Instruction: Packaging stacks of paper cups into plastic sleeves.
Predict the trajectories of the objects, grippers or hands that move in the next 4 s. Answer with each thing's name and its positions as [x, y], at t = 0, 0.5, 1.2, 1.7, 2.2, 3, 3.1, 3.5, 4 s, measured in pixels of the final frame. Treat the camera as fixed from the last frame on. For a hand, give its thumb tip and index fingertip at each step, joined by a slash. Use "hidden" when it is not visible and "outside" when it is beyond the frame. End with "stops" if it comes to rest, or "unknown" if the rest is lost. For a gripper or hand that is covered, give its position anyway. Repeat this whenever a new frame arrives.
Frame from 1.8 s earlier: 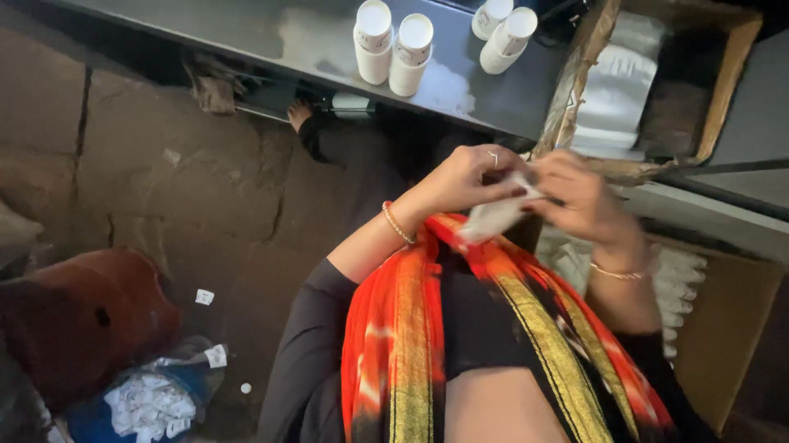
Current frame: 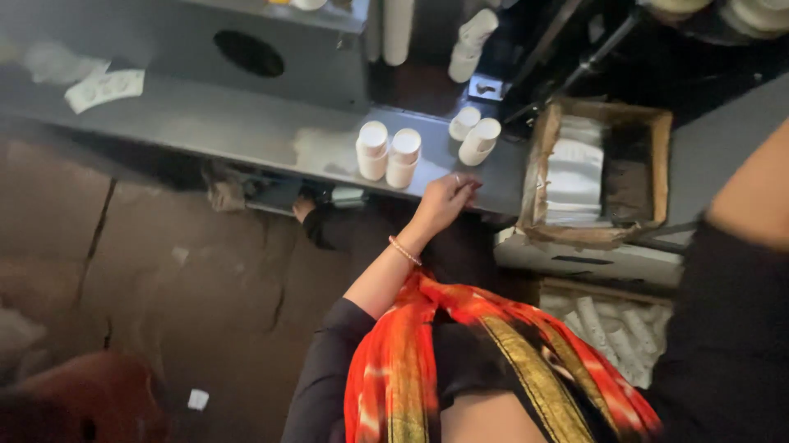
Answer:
long stack of white paper cups: hidden [434, 177] [450, 165] [458, 162] [444, 160] [440, 150] [444, 146] [470, 133] [448, 171]
left hand: [468, 186]/[475, 179] [368, 177]/[372, 170] [441, 196]/[420, 167] [437, 193]/[419, 166] [408, 197]/[405, 192] [413, 180]/[418, 195] [412, 181]/[414, 194] [409, 195]/[407, 210] [425, 194]/[419, 208]
right hand: [664, 67]/[698, 10] [485, 182]/[488, 154] [427, 194]/[430, 148] [424, 191]/[429, 152] [423, 186]/[433, 144] [421, 179]/[439, 140] [434, 173]/[447, 134] [466, 156]/[486, 124] [438, 198]/[441, 163]

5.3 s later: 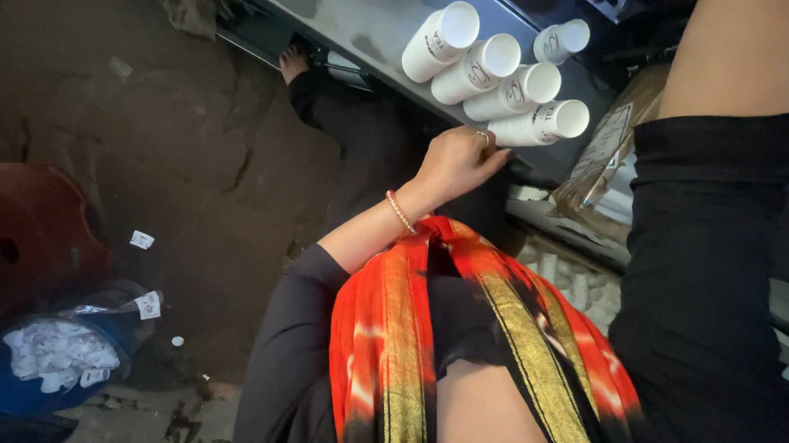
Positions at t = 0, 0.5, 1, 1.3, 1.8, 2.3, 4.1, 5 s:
long stack of white paper cups: hidden hidden [714, 57] [642, 192] [536, 119] [533, 112] hidden hidden
short stack of white paper cups: hidden hidden hidden hidden hidden hidden [517, 116] [526, 84]
left hand: [508, 156]/[487, 156] [506, 159]/[484, 160] [503, 156]/[485, 157] [510, 138]/[494, 137] [463, 152]/[448, 156] [477, 147]/[461, 150] [483, 164]/[464, 169] [510, 138]/[502, 138]

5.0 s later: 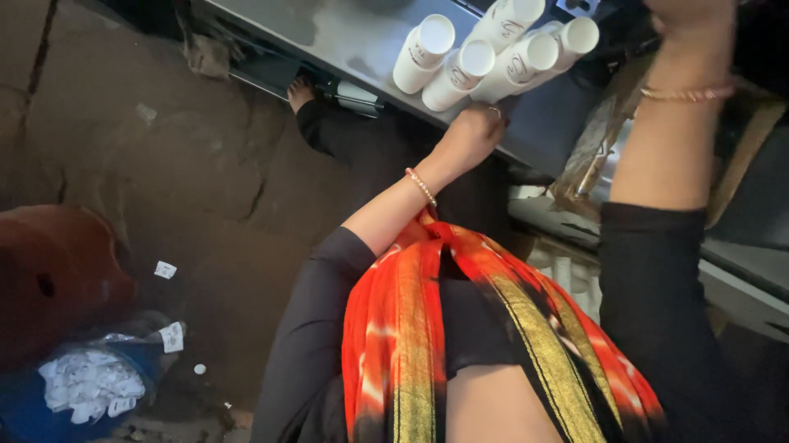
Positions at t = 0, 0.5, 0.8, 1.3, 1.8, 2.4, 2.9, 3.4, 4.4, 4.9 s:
long stack of white paper cups: hidden [558, 111] [538, 95] [536, 99] [600, 153] [607, 142] [622, 119] [609, 162] [608, 139] [604, 151]
single white paper cup: hidden hidden hidden hidden hidden hidden [523, 106] [506, 102] stops
short stack of white paper cups: [514, 69] [487, 60] stops
left hand: [506, 123]/[499, 126] [510, 111]/[501, 71] [503, 130]/[500, 87] [495, 129]/[488, 93] [487, 150]/[492, 118] [497, 150]/[490, 111] [479, 143]/[472, 108] [504, 168]/[514, 133] [503, 161]/[500, 117] [496, 149]/[512, 131]

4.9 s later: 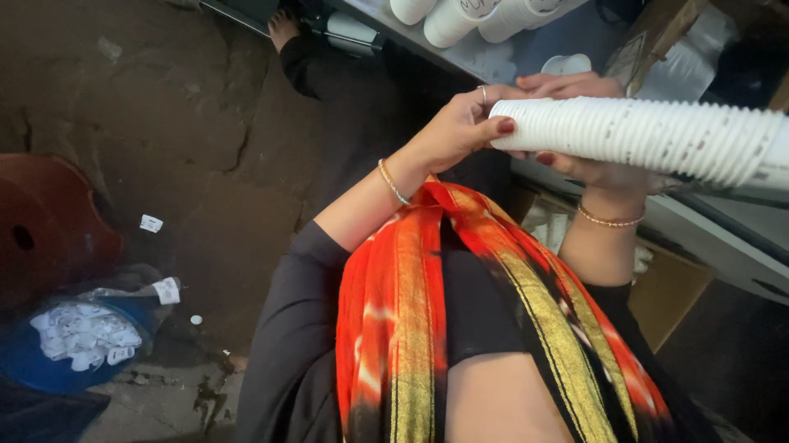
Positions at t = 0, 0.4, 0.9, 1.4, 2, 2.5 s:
long stack of white paper cups: [641, 134] [552, 75] [566, 63] [553, 29] [557, 36] [622, 32]
left hand: [511, 124]/[529, 100] [501, 89]/[487, 51] [508, 98]/[509, 51] [480, 76]/[463, 77] [498, 73]/[484, 89] [497, 75]/[489, 97]
right hand: [540, 155]/[550, 100] [502, 98]/[516, 71] [537, 109]/[567, 37] [521, 66]/[562, 13] [519, 70]/[562, 16] [571, 70]/[635, 19]

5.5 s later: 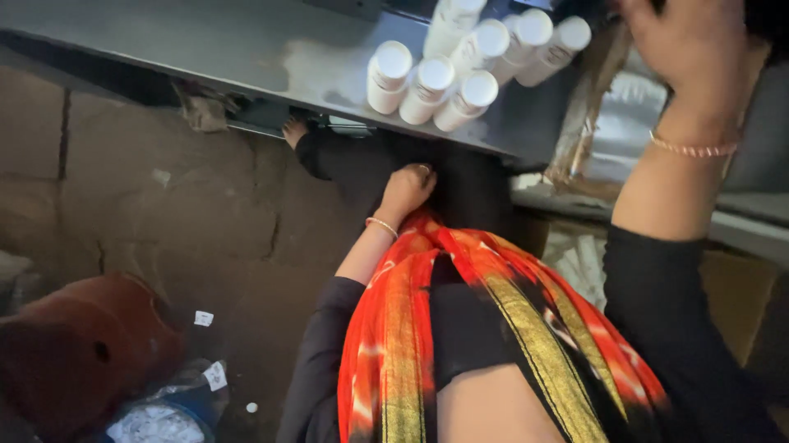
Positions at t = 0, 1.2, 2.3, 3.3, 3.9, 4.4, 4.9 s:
short stack of white paper cups: [466, 101] [466, 101] [466, 101] [449, 193] [571, 194] hidden hidden
clear plastic sleeve: hidden [513, 175] [486, 142] [446, 189] [566, 195] hidden hidden
left hand: [434, 175]/[426, 178] [485, 149]/[486, 154] [446, 151]/[450, 147] [449, 145]/[456, 139] [484, 158]/[487, 155] [467, 145]/[469, 148] [480, 130]/[485, 129]

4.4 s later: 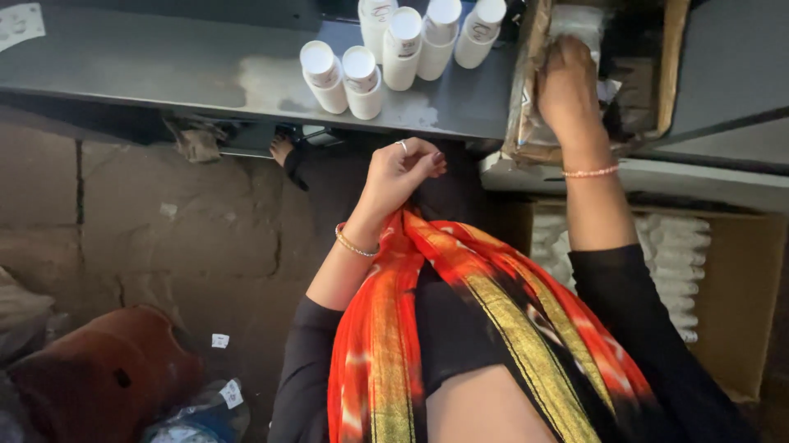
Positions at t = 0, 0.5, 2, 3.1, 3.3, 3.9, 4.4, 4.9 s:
short stack of white paper cups: [438, 39] [438, 39] [438, 71] [395, 89] [395, 89] [395, 89] [418, 165] [434, 196]
clear plastic sleeve: hidden [520, 127] [480, 163] [451, 196] [451, 213] [449, 108] [422, 169] [439, 181]
left hand: [435, 155]/[439, 157] [445, 139]/[451, 137] [435, 192]/[436, 187] [414, 180]/[417, 187] [432, 191]/[417, 203] [384, 105]/[391, 98] [395, 134]/[396, 133] [449, 184]/[453, 162]
right hand: [542, 74]/[549, 63] [550, 108]/[547, 106] [441, 55]/[455, 33] [446, 163]/[446, 167] [432, 185]/[435, 182] [431, 58]/[434, 59] [416, 111]/[418, 106] [451, 132]/[457, 126]

